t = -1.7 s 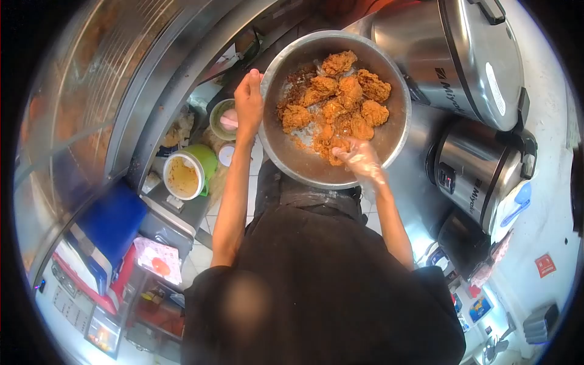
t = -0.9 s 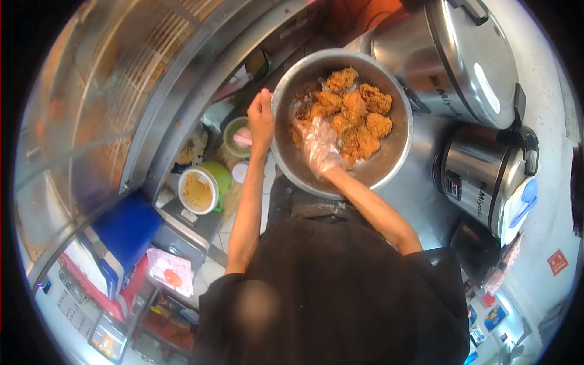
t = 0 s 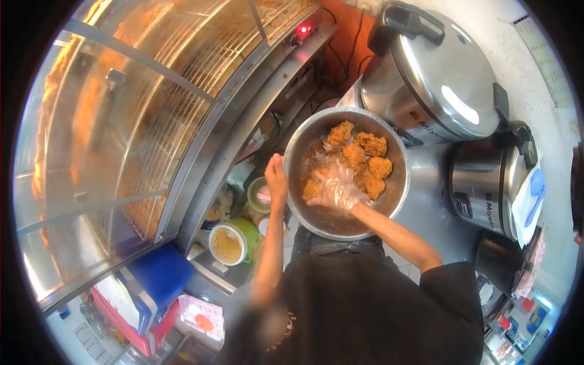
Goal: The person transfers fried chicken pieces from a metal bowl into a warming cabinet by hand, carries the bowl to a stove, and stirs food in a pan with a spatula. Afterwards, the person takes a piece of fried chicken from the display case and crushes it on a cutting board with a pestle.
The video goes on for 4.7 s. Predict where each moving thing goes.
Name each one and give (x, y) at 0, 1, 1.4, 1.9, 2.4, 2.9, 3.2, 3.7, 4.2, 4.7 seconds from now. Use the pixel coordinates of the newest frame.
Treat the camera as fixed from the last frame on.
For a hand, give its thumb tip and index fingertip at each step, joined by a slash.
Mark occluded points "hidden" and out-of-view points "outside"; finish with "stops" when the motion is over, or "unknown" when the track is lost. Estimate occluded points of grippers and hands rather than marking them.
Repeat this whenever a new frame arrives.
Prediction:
handful of fried chicken: (318, 185) outside hidden hidden hidden hidden hidden hidden hidden hidden
handful of fried chicken: (380, 167) (380, 167) (380, 167) (377, 165) (369, 173) (343, 156) (340, 159) (331, 169) (321, 167) (364, 142)
left hand: (274, 156)/(288, 162) (268, 170)/(282, 172) (267, 166)/(279, 169) (277, 163)/(284, 165) (277, 162)/(284, 163) (280, 162)/(286, 164) stops
right hand: (312, 208)/(318, 177) outside outside (367, 183)/(374, 162) (365, 178)/(376, 166) (330, 166)/(347, 154) (332, 169)/(349, 153) (330, 180)/(345, 165) (310, 177)/(327, 166) (379, 141)/(370, 128)

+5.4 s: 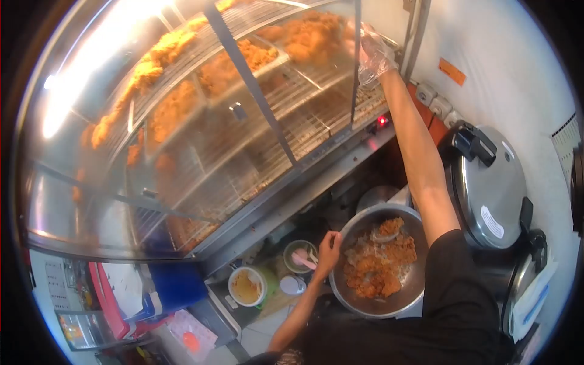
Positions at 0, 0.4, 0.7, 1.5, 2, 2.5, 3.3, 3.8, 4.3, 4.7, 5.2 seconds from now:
handful of fried chicken: (402, 249) (402, 249) (401, 249) (414, 236) (411, 265) (374, 266) (373, 228) (392, 232) (405, 82) (322, 23) (309, 35)
right hand: (353, 28)/(350, 24) (412, 189)/(409, 185) (402, 257)/(414, 242) (423, 235)/(404, 230) (418, 262)/(407, 263) (368, 272)/(366, 259) (365, 230)/(378, 224) (410, 222)/(409, 227) (420, 81)/(410, 69) (336, 11)/(327, 12) (322, 24)/(313, 16)

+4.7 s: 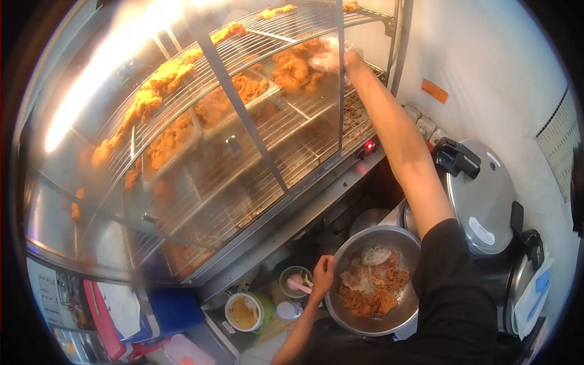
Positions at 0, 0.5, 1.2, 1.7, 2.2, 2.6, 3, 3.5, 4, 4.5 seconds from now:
left hand: (332, 258)/(334, 260) (332, 258)/(333, 259) (331, 259)/(334, 260) (322, 266)/(328, 267) (378, 300)/(373, 278) (376, 293)/(375, 278) (338, 297)/(333, 290) (330, 295)/(327, 292) (284, 257)/(282, 258) (259, 247)/(269, 261)
right hand: (323, 41)/(314, 42) (310, 55)/(302, 48) (405, 180)/(405, 175) (412, 216)/(410, 211) (378, 264)/(376, 262) (374, 286)/(374, 282) (383, 300)/(392, 293) (391, 300)/(393, 292) (386, 275)/(394, 268) (351, 61)/(351, 56)

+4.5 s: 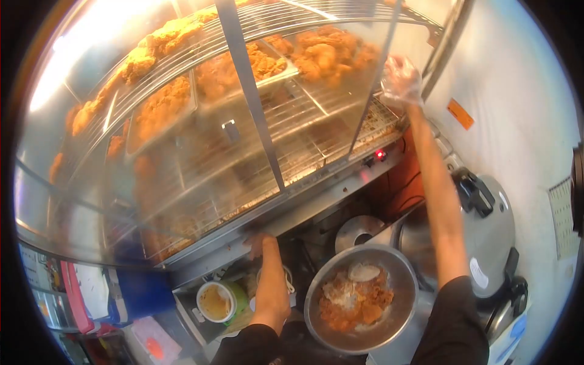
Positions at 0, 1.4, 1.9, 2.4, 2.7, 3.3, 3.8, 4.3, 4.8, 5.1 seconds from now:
fried chicken piece: (370, 57) (428, 282) (381, 305) hidden hidden hidden hidden hidden hidden hidden
sliding glass cabinet door: (306, 91) (306, 91) (306, 91) (293, 101) (282, 73) (296, 101) (294, 130) (287, 118) stops
left hand: (242, 241)/(250, 257) (243, 249)/(254, 255) (251, 293)/(253, 295) (359, 132)/(366, 100) (359, 101)/(370, 73) (406, 99)/(418, 76) (423, 224)/(433, 194) (360, 310)/(360, 290) (351, 282)/(355, 263) (337, 305)/(337, 292)
right hand: (387, 61)/(388, 56) (419, 282)/(399, 274) (372, 311)/(378, 307) (382, 317)/(386, 309) (376, 316)/(379, 309) (384, 323)/(384, 316) (408, 302)/(405, 296) (360, 303)/(361, 294) (366, 285)/(360, 269) (339, 106)/(360, 102)

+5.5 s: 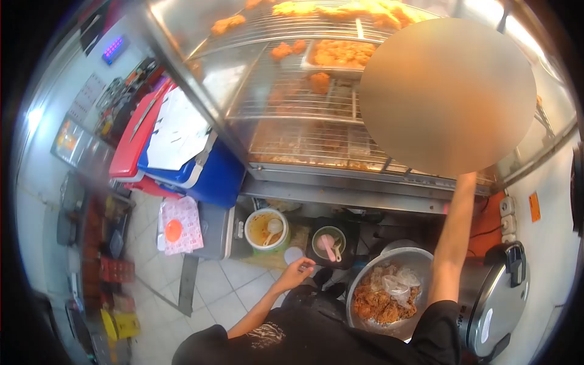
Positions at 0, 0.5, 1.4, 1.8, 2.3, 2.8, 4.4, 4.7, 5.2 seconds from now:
large metal bowl: (394, 294) (394, 294) (396, 298) (297, 325) (154, 345) outside outside outside outside
sliding glass cabinet door: (454, 121) (473, 114) (451, 136) hidden hidden hidden hidden hidden hidden
left hand: (313, 269)/(314, 264) (349, 289)/(344, 279) (268, 324)/(271, 323) outside outside outside outside outside outside
right hand: (473, 105)/(484, 114) (495, 159)/(493, 157) (382, 328)/(381, 320) (309, 353)/(312, 347) (170, 354)/(172, 351) outside outside outside outside

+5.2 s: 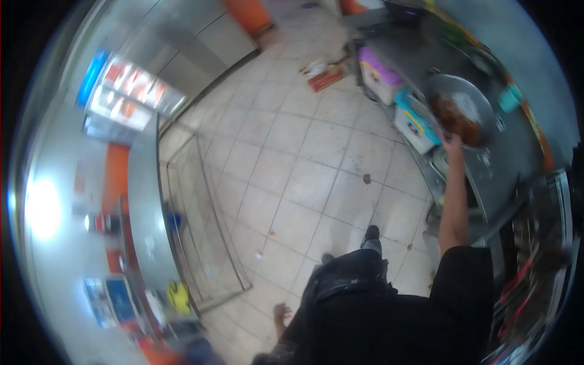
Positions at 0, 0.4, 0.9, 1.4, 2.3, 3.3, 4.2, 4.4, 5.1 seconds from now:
large metal bowl: (461, 111) (470, 95) stops
yellow and grey cloth: (179, 297) (179, 297) (177, 294) (214, 239) (488, 161) (511, 157) (500, 108) (500, 108) hidden
left hand: (282, 301)/(283, 300) (233, 280)/(232, 282) (189, 291)/(182, 292) (210, 223)/(212, 222) (510, 147)/(509, 148) (415, 92)/(417, 94) (337, 84)/(334, 82) (343, 43)/(338, 48) outside
right hand: (443, 131)/(448, 132) (435, 150)/(427, 152) (367, 253)/(367, 259) (268, 214)/(272, 208) (504, 175)/(507, 172) (510, 148)/(519, 153) (519, 97)/(521, 99) (446, 22)/(447, 25) outside

